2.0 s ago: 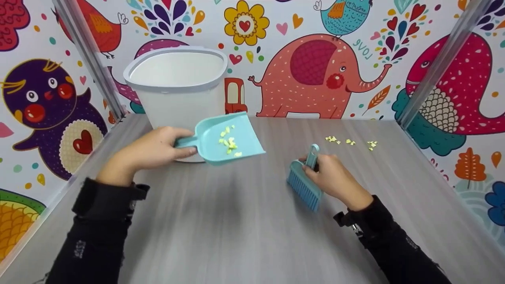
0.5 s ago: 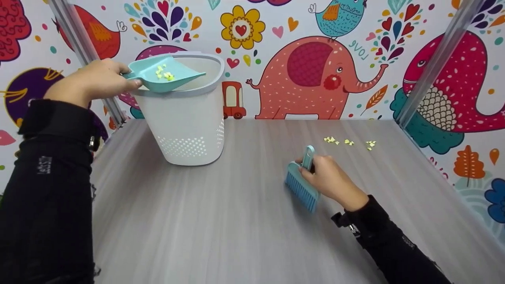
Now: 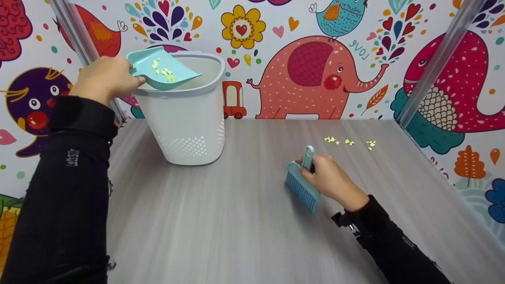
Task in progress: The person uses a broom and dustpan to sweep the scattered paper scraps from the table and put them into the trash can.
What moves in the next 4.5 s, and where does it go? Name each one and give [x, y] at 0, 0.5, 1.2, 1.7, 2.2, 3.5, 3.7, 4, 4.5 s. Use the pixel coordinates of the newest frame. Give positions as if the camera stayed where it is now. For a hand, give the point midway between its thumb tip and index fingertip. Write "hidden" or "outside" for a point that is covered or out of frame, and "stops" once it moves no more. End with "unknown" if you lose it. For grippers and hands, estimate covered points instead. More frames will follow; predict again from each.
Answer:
light teal dustpan: [163, 69] [162, 72] [161, 61] [164, 61] [168, 60] [174, 45] [186, 49] [209, 58] [248, 107]
bunch of yellow paper scraps: [163, 72] [168, 82] [170, 83] [172, 86] hidden hidden hidden hidden hidden
left hand: [137, 82] [140, 86] [135, 75] [135, 65] [135, 62] [152, 73] [162, 79] [183, 90] [221, 130]

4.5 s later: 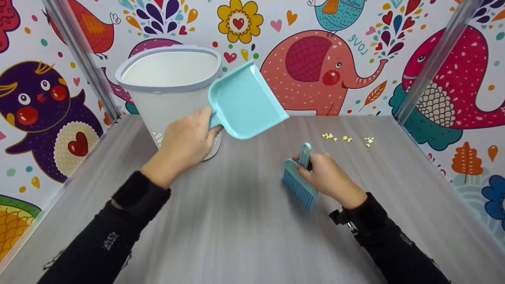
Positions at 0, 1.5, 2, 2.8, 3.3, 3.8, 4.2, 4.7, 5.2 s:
light teal dustpan: [245, 103] [252, 166] [258, 186] [261, 191] stops
teal hand broom: [299, 180] [300, 179] [300, 179] [343, 155] [384, 132] [377, 134] [363, 137] [355, 147] [350, 150]
bunch of yellow paper scraps: [347, 139] [347, 139] [347, 139] [347, 139] [347, 139] [347, 139] [344, 137] [339, 138] [338, 143]
left hand: [217, 127] [231, 180] [234, 196] [236, 201] stops
right hand: [294, 168] [295, 166] [295, 167] [337, 144] [384, 140] [379, 141] [363, 139] [355, 149] [347, 149]

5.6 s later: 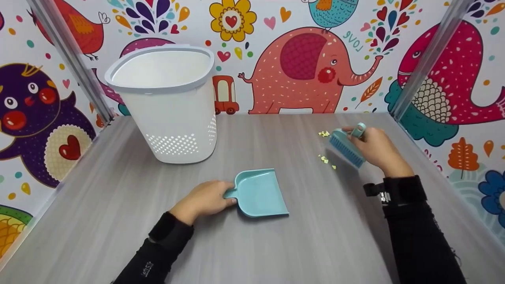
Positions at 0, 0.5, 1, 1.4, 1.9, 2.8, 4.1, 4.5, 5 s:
teal hand broom: [347, 146] [357, 138] [349, 133] [344, 136] [341, 149] [339, 128] [335, 144] [332, 131] [323, 135]
bunch of yellow paper scraps: [326, 148] [326, 148] [326, 148] [328, 146] [324, 151] [322, 153] [320, 159] stops
right hand: [344, 138] [358, 138] [350, 136] [343, 138] [334, 144] [339, 129] [329, 139] [329, 129] [320, 138]

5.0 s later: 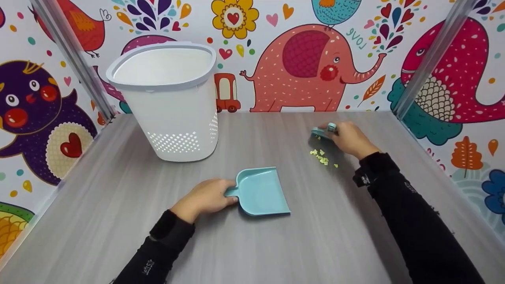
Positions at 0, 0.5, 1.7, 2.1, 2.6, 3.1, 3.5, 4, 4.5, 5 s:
teal hand broom: [325, 133] [326, 145] [323, 152] [317, 159] [311, 168] [313, 160] [311, 163] [303, 171] stops
bunch of yellow paper scraps: [321, 156] [322, 157] [315, 169] [313, 170] [308, 178] [306, 183] [306, 183] [305, 183] [293, 187] [294, 187]
right hand: [322, 136] [322, 144] [320, 148] [311, 154] [303, 161] [306, 156] [305, 161] [298, 169] [294, 162] [299, 170]

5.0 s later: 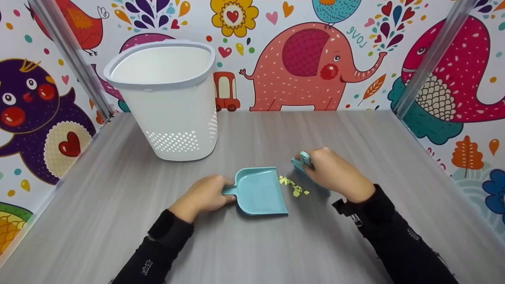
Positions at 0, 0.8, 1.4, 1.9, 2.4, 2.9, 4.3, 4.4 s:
teal hand broom: [302, 167] [293, 178] [283, 171] [300, 176] [292, 185] [281, 184] [286, 193] [283, 193]
bunch of yellow paper scraps: [294, 186] [291, 188] [279, 190] [279, 190] [279, 190] [271, 195] [269, 196] [266, 197]
right hand: [298, 170] [285, 174] [278, 171] [289, 174] [283, 177] [275, 177] [277, 184] [275, 184]

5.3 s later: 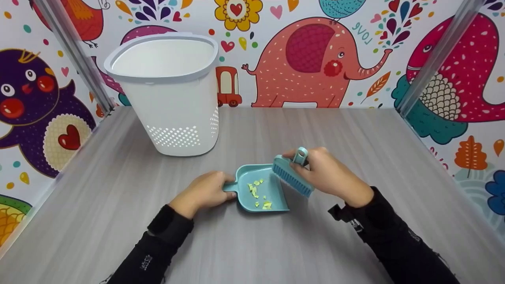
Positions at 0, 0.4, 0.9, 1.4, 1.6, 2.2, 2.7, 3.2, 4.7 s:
teal hand broom: [294, 174] [291, 177] [288, 178] [291, 172] [293, 173] [284, 180] [288, 182] [293, 174] [300, 169]
right hand: [286, 165] [282, 172] [281, 173] [285, 170] [286, 171] [277, 177] [283, 173] [290, 175] [293, 160]

